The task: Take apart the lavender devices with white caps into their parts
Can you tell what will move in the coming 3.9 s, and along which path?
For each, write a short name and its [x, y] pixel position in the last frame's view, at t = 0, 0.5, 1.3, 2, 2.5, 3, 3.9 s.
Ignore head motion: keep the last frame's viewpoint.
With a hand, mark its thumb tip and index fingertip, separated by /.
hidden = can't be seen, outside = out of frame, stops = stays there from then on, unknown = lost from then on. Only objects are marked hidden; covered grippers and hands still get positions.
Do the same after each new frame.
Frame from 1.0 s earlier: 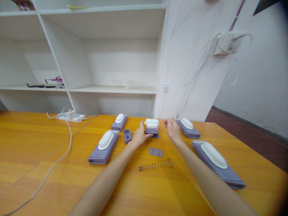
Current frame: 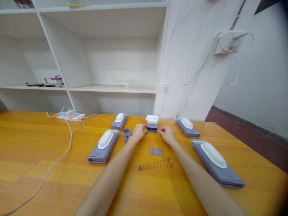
small lavender cup piece: [127, 134] [127, 134] [127, 132] [138, 126] [138, 126] [143, 123] [145, 123]
flat lavender plate: [156, 152] [156, 152] [155, 151] [151, 134] [153, 132] stops
metal coil spring: [156, 164] [156, 164] [156, 164] [156, 164] [156, 164] [163, 180] [172, 141]
left hand: [148, 130]/[146, 127] [148, 129]/[146, 129] [139, 145]/[135, 139] [139, 135]/[144, 132] [137, 131]/[139, 130] [140, 127]/[143, 127] [151, 133]/[144, 122]
right hand: [158, 130]/[159, 132] [158, 128]/[160, 132] [155, 160]/[152, 158] [149, 137]/[148, 136] [153, 157]/[150, 151] [183, 192]/[162, 174] [178, 155]/[172, 150]

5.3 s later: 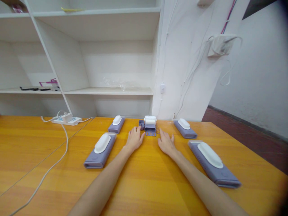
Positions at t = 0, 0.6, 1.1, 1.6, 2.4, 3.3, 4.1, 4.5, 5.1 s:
lavender device body: [213, 165] [213, 165] [209, 165] [167, 158] [146, 153] [144, 150] [142, 150] stops
clear plastic cap: [195, 142] [195, 142] [194, 142] [181, 151] hidden [158, 150] [162, 149] stops
white oval mount: [210, 155] [210, 155] [208, 152] [168, 150] [147, 146] [149, 144] [148, 144] [145, 143] [144, 143]
left hand: [144, 133]/[142, 127] [146, 175]/[148, 163] [144, 184]/[146, 170] [144, 183]/[144, 162] [152, 158]/[145, 138] [153, 139]/[146, 140] [151, 139]/[144, 141] [148, 138]/[141, 140] [147, 138]/[140, 140]
right hand: [160, 138]/[160, 129] [157, 183]/[153, 166] [203, 150]/[210, 138] [186, 162]/[183, 148] [157, 147]/[155, 140] [151, 159]/[151, 140] [157, 159]/[156, 141] [157, 152]/[160, 138] [159, 155]/[160, 135]

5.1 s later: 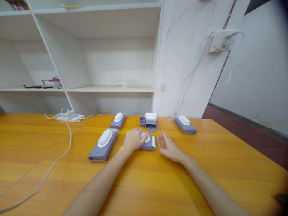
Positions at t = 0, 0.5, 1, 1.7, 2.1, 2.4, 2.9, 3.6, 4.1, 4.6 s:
clear plastic cap: [162, 142] hidden hidden hidden hidden hidden hidden hidden hidden [163, 152]
white roller insert: [153, 142] [153, 142] [152, 144] [152, 146] [153, 147] [153, 146] [153, 147] [153, 146] [154, 145] [165, 135]
right hand: [159, 149]/[160, 130] [153, 149]/[154, 133] [147, 153]/[153, 141] [147, 156]/[153, 143] [148, 156]/[154, 142] [147, 155]/[155, 144] [148, 157]/[154, 145] [148, 155]/[156, 144] [154, 143]/[156, 139] [166, 132]/[167, 126]

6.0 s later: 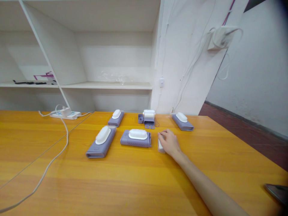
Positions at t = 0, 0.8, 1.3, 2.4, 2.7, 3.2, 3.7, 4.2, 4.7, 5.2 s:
lavender device body: [136, 140] [136, 140] [136, 140] [139, 141] [143, 144] [144, 149] [146, 150] [147, 151] [149, 152] [149, 152]
white roller insert: [161, 143] [161, 143] [161, 143] [167, 138] stops
white oval mount: [138, 134] [138, 134] [138, 134] [141, 135] [146, 138] [145, 140] [146, 139] [146, 141] stops
right hand: [159, 133]/[158, 136] [160, 133]/[159, 137] [158, 133]/[157, 132] [164, 141]/[161, 132] [151, 144]/[150, 134] [141, 152]/[146, 128] [143, 147]/[148, 127] [144, 142]/[147, 129] [144, 139]/[145, 130] [143, 140]/[146, 130]

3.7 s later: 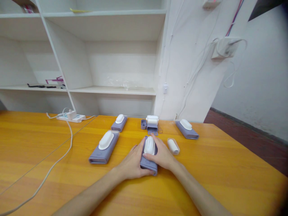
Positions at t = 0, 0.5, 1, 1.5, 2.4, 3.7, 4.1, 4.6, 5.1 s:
left hand: [152, 175]/[145, 138] [154, 177]/[148, 139] [157, 178]/[152, 139] [158, 179]/[154, 141] [159, 176]/[154, 140] [156, 162]/[150, 134] [156, 160]/[153, 134] [152, 156]/[152, 132] [155, 151]/[149, 128]
right hand: [146, 155]/[151, 133] [148, 150]/[150, 136] [148, 146]/[149, 137] [146, 147]/[150, 137] [152, 142]/[152, 134] [160, 140]/[155, 133] stops

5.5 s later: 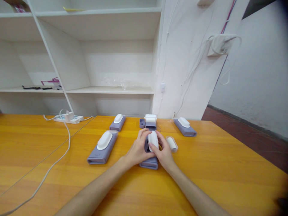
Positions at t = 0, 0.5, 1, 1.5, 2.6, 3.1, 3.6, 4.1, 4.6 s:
lavender device body: [149, 155] [148, 151] [149, 151] [148, 147] [147, 144] [147, 143] [150, 137] [147, 138] [147, 138]
white oval mount: [153, 141] [162, 140] [159, 143] [159, 145] [166, 140] [170, 144] stops
left hand: [155, 152]/[153, 133] [146, 148]/[150, 139] [154, 171]/[154, 147] [153, 166]/[155, 147] [155, 164]/[154, 150] [150, 158]/[145, 137] [153, 158]/[142, 133] [151, 154]/[138, 131] [151, 154]/[137, 131]
right hand: [151, 143]/[156, 131] [159, 141]/[161, 133] [158, 143]/[159, 136] [156, 143]/[157, 137] [156, 143]/[160, 139] [153, 145]/[157, 134] [148, 146]/[150, 138] [148, 152]/[148, 136] [147, 155]/[148, 136]

